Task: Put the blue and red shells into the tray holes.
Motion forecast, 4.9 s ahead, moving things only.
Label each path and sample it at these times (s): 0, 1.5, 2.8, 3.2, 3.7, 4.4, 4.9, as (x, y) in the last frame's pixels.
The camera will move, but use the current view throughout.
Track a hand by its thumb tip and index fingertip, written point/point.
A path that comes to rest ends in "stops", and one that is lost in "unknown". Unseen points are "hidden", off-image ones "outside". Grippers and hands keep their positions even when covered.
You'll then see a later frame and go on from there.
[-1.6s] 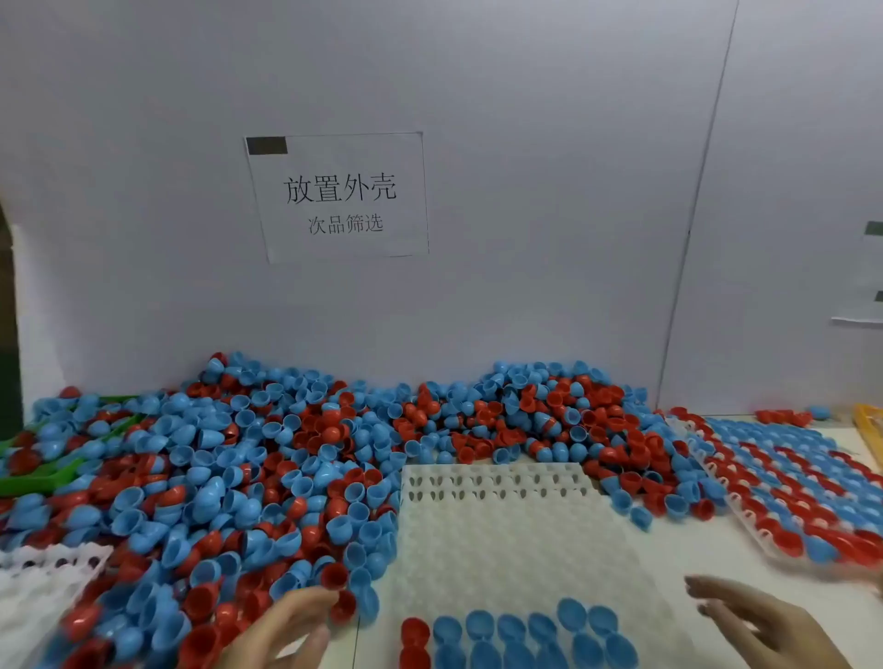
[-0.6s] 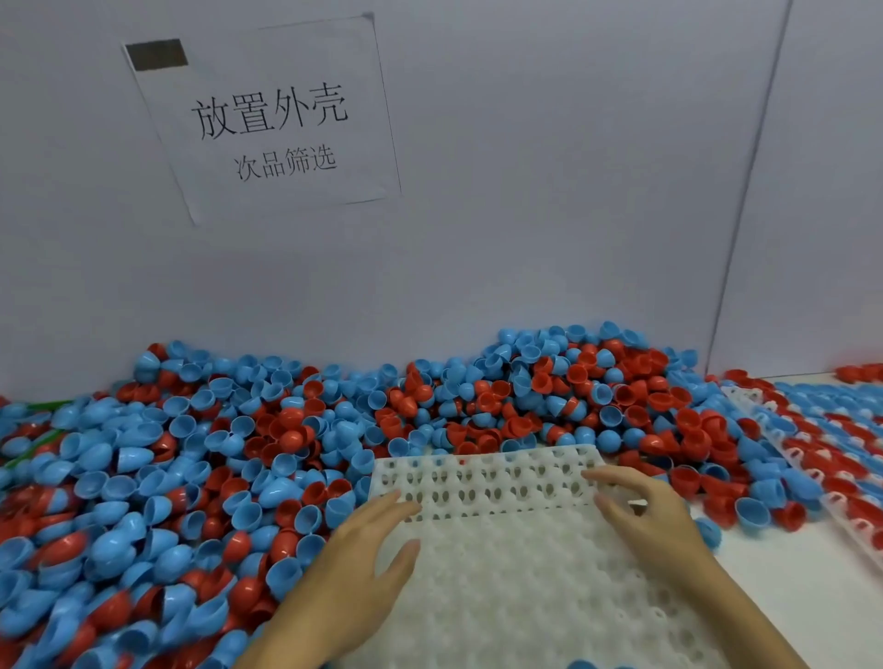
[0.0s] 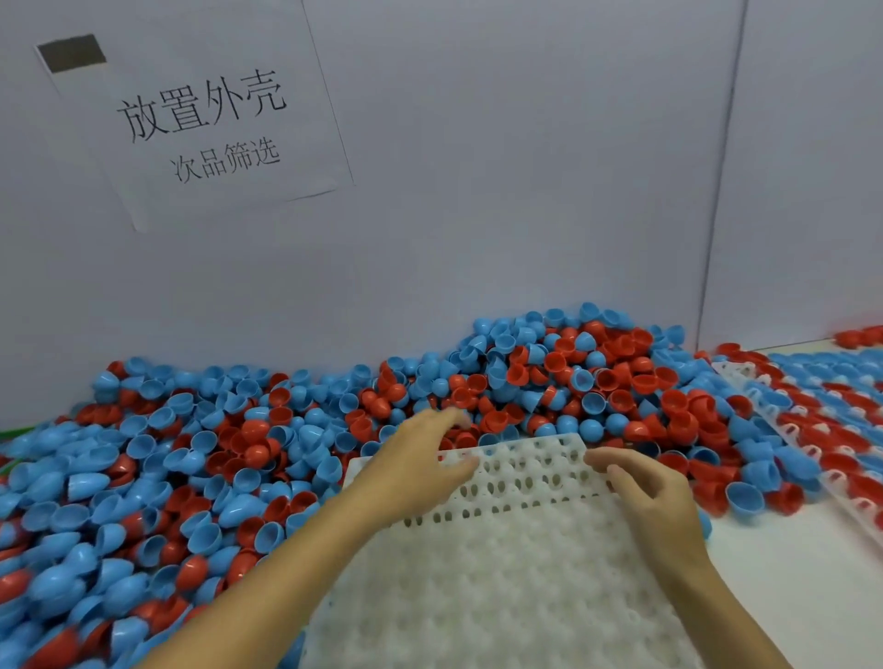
first handful of blue and red shells: hidden hidden (373, 356) (373, 351) (349, 364) (391, 389) (355, 357)
left hand: (481, 451)/(477, 413) (472, 401)/(455, 370) (382, 336)/(377, 342) (387, 377)/(378, 355) (356, 404)/(375, 356) (404, 417)/(400, 386) (355, 341)/(352, 332)

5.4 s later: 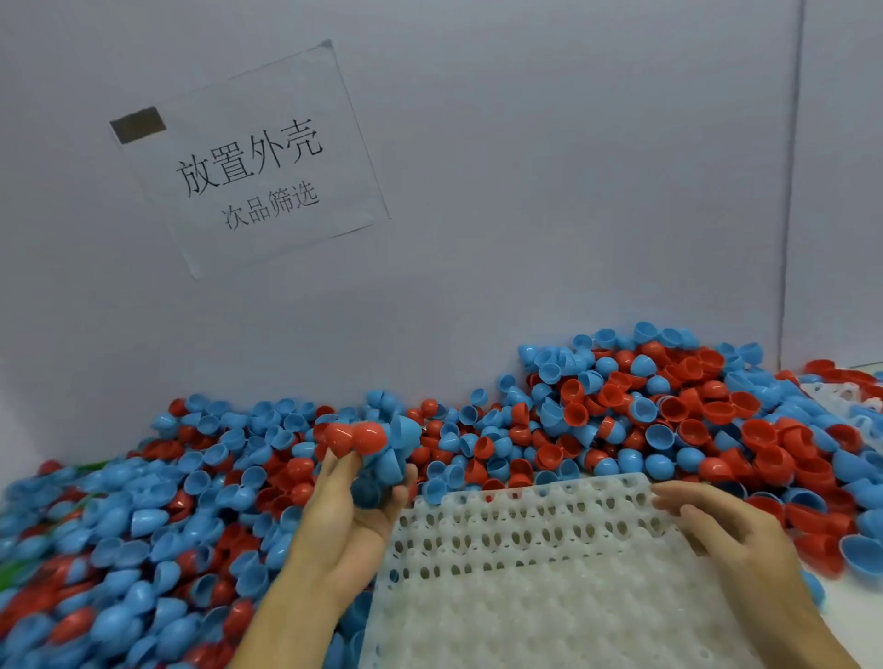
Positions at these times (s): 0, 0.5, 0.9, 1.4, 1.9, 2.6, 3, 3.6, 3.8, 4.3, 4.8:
first handful of blue and red shells: (379, 458) (411, 557) (407, 582) (390, 597) (462, 624) (488, 644) (483, 638) (441, 630) (453, 628) (448, 618) (464, 622)
pair of blue shells: hidden (443, 540) (487, 582) (544, 571) outside outside outside stops
pair of red shells: (355, 439) (339, 589) (345, 599) (330, 617) (392, 646) (420, 664) (428, 662) (423, 652) (467, 651) (452, 659) outside
left hand: (373, 440)/(384, 426) (421, 540)/(418, 513) (412, 554)/(415, 533) (393, 572)/(396, 555) (464, 597)/(466, 572) (489, 623)/(495, 593) (486, 622)/(493, 593) (472, 599)/(471, 579) (466, 598)/(465, 576) (450, 592)/(444, 557) (465, 598)/(464, 572)
right hand: (681, 510)/(650, 494) (475, 563)/(454, 519) (501, 566)/(490, 569) (555, 565)/(539, 548) outside outside outside (439, 632)/(410, 629) (517, 611)/(464, 612) (491, 579)/(467, 626) (589, 643)/(604, 579)

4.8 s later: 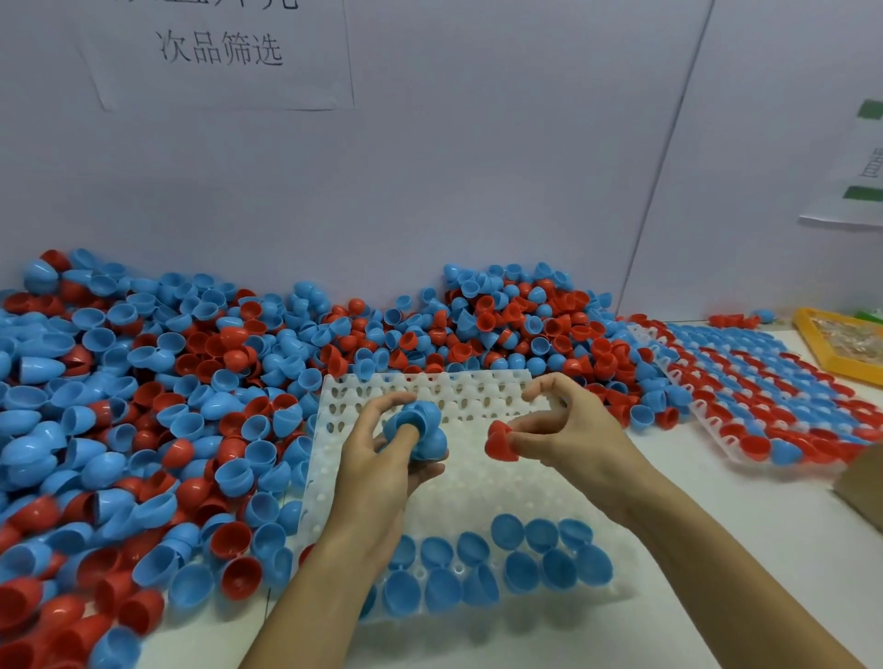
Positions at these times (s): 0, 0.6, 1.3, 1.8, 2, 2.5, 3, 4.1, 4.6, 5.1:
first handful of blue and red shells: (415, 432) (426, 436) (424, 435) (427, 425) (399, 414) (350, 419) (305, 414) (298, 416) (304, 419) (273, 416)
pair of red shells: (501, 441) (621, 549) (620, 548) (608, 541) (603, 537) (590, 529) stops
pair of blue shells: hidden hidden hidden hidden hidden (391, 406) (399, 436) (328, 360) (324, 395) (341, 471)
left hand: (414, 420)/(422, 396) (422, 422)/(433, 400) (421, 418)/(427, 396) (436, 430)/(429, 398) (425, 412)/(412, 381) (364, 426)/(342, 391) (321, 417)/(296, 384) (314, 415)/(288, 388) (343, 417)/(312, 386) (298, 412)/(269, 383)
right hand: (501, 440)/(515, 403) (602, 551)/(567, 508) (604, 549)/(581, 528) (416, 441)/(423, 399) (420, 397)/(409, 392) (401, 404)/(396, 396) (411, 428)/(393, 428) (339, 363)/(328, 359) (324, 391)/(317, 405) (342, 467)/(345, 465)

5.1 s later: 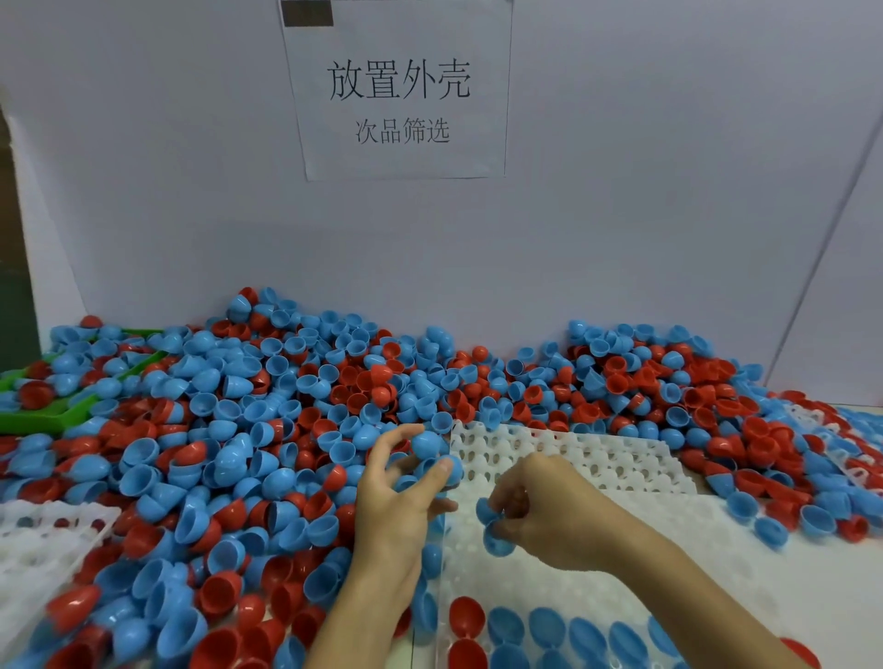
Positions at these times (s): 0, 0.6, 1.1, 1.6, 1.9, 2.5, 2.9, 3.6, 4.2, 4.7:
first handful of blue and red shells: (430, 459) (425, 456) (449, 458) (451, 476) (463, 491) (443, 474) (450, 463) hidden hidden hidden
pair of blue shells: (493, 527) (465, 568) (464, 555) stops
pair of blue shells: hidden hidden (456, 446) (483, 454) (481, 471) (503, 517) (498, 569) (496, 552) stops
pair of blue shells: hidden hidden hidden hidden hidden hidden hidden (481, 479) (525, 521) (533, 571)
left hand: (451, 459)/(430, 428) (442, 455)/(424, 425) (477, 456)/(455, 421) (457, 448)/(459, 434) (473, 459)/(483, 453) (437, 465)/(450, 445) (443, 453)/(452, 441) (477, 462)/(487, 443) (423, 457)/(437, 445) (419, 462)/(434, 448)
right hand: (486, 520)/(488, 519) (461, 538)/(475, 545) (469, 435)/(460, 469) (493, 455)/(492, 463) (494, 465)/(476, 460) (492, 511)/(493, 501) (496, 560)/(506, 547) (488, 472)/(467, 466) (514, 510)/(513, 505) (529, 556)/(529, 557)

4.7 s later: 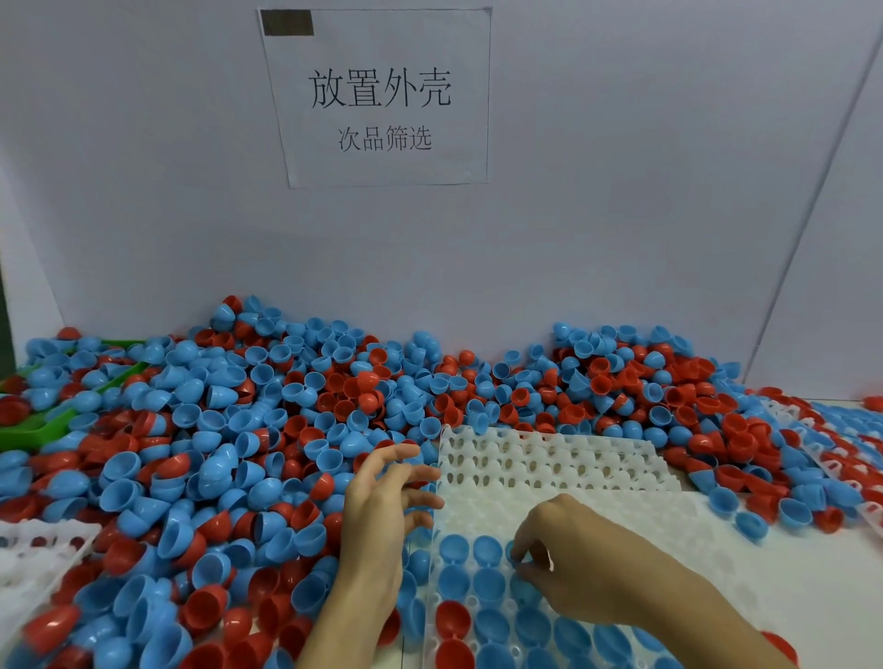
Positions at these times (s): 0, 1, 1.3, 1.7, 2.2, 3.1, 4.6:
pair of blue shells: (521, 572) (511, 558) stops
second handful of blue and red shells: hidden hidden hidden hidden (379, 367) (368, 362) (374, 481)
left hand: (406, 467)/(420, 453) (429, 410)/(386, 366) unknown

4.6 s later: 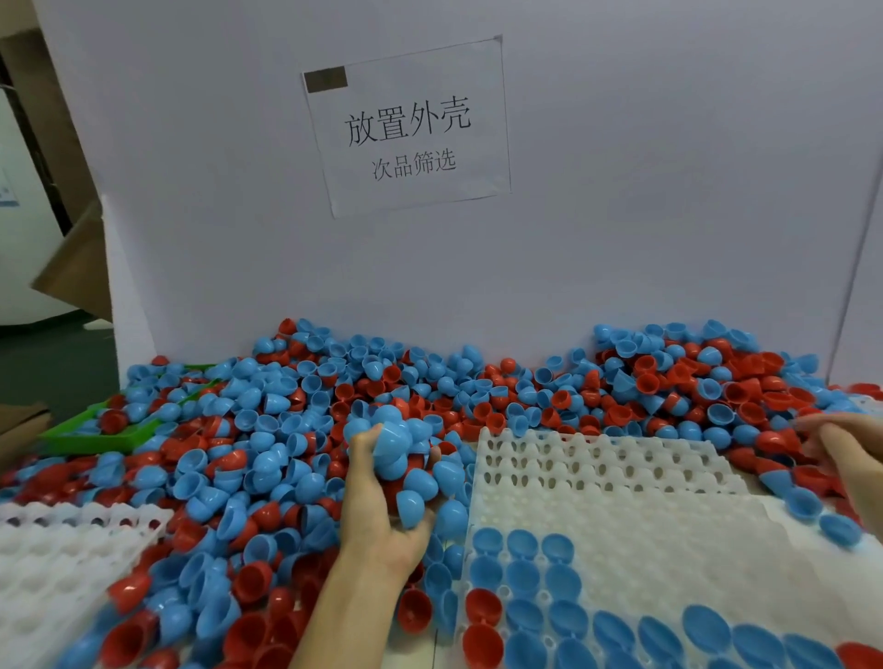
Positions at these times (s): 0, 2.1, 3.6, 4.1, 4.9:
second handful of blue and red shells: (400, 462) (407, 451) (418, 462) (419, 462) (414, 455)
pair of blue shells: hidden (547, 424) (595, 558) (597, 573) hidden
left hand: (393, 426)/(418, 426) (390, 420)/(428, 411) (430, 453)/(433, 451) (434, 459)/(436, 449) (450, 445)/(432, 435)
right hand: (806, 434)/(777, 438) (540, 426)/(534, 438) (595, 551)/(586, 546) (583, 561)/(577, 547) (443, 480)/(445, 454)

